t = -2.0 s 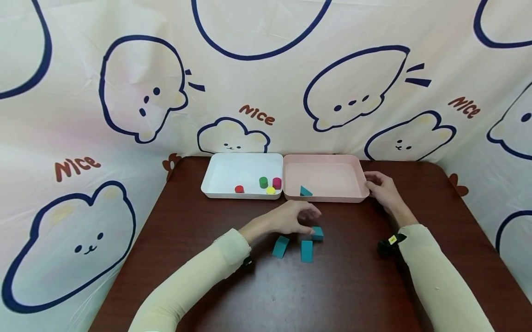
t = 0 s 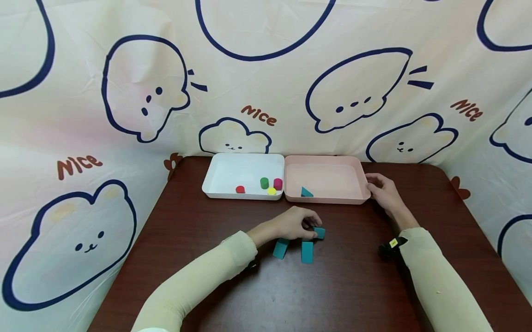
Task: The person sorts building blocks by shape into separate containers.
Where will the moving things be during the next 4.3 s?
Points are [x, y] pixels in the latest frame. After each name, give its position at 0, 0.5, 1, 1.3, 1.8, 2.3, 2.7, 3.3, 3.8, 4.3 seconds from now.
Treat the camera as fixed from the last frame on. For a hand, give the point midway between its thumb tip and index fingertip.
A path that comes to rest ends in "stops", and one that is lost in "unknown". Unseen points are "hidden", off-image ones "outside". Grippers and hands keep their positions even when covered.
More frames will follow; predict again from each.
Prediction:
teal triangular block: [319, 233] [320, 230] [321, 227] [321, 222] [321, 211] [322, 198] [320, 189] [318, 182] stops
left hand: [314, 231] [314, 229] [313, 226] [314, 222] [314, 211] [316, 199] [315, 191] [313, 184] stops

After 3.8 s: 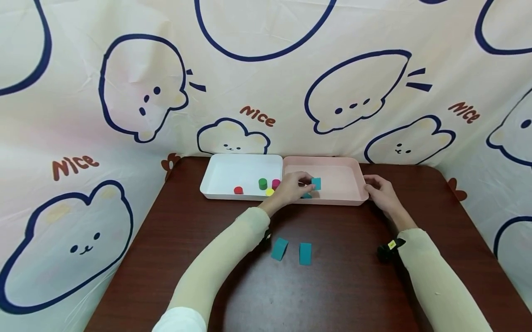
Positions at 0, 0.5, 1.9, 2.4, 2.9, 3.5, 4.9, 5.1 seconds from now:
left hand: [310, 184] [309, 186] [312, 189] [301, 201] [294, 218] [284, 228] [277, 245] [278, 246]

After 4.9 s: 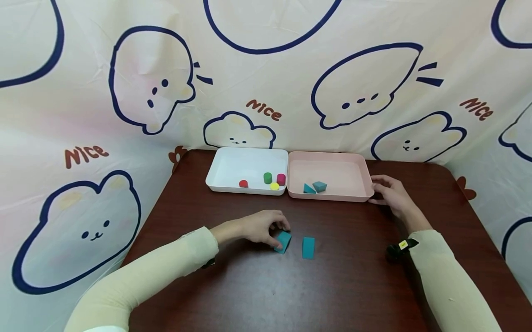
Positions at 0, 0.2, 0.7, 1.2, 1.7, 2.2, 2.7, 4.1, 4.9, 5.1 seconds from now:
teal triangular block: [283, 242] [284, 242] [284, 241] [285, 241] [286, 240] [288, 230] [296, 220] [301, 197] [298, 192] [299, 189]
left hand: [281, 239] [281, 240] [282, 240] [282, 239] [284, 237] [286, 228] [293, 218] [298, 194] [294, 189] [295, 186]

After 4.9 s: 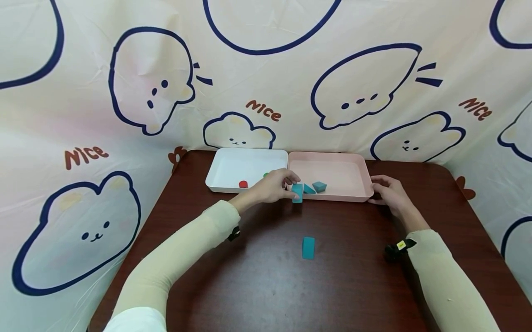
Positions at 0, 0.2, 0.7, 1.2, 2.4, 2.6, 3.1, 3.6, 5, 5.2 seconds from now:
teal triangular block: [298, 193] [299, 190] [304, 179] [308, 172] [311, 173] [312, 174] [312, 177] [310, 184] stops
left hand: [294, 189] [295, 186] [300, 176] [303, 168] [307, 169] [308, 170] [308, 173] [304, 173] [315, 188] [316, 196]

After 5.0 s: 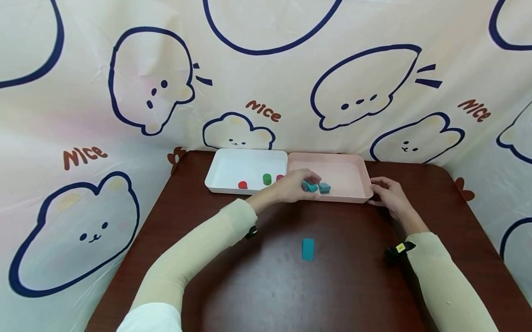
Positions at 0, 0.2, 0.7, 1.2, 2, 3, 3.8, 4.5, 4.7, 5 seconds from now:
teal triangular block: [308, 249] [308, 249] [308, 249] [308, 249] [308, 249] [308, 249] [309, 248] [310, 240] [309, 237] [307, 232]
left hand: [315, 189] [316, 196] [316, 217] [311, 236] [307, 248] [307, 248] [306, 245] [307, 237] [306, 235] [304, 230]

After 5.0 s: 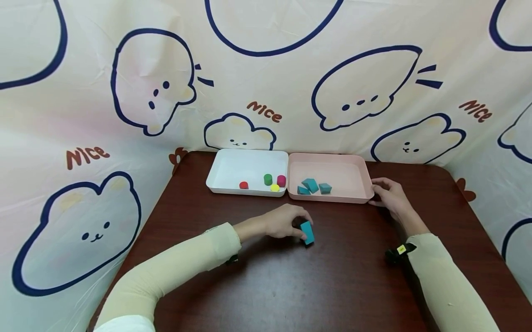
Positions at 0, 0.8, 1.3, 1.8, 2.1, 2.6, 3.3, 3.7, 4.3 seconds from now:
teal triangular block: [308, 232] [309, 199] [307, 191] [305, 183] [302, 177] [304, 170] [298, 167] [298, 170] [297, 173]
left hand: [305, 230] [305, 198] [302, 188] [300, 183] [296, 176] [298, 169] [293, 164] [291, 168] [290, 171]

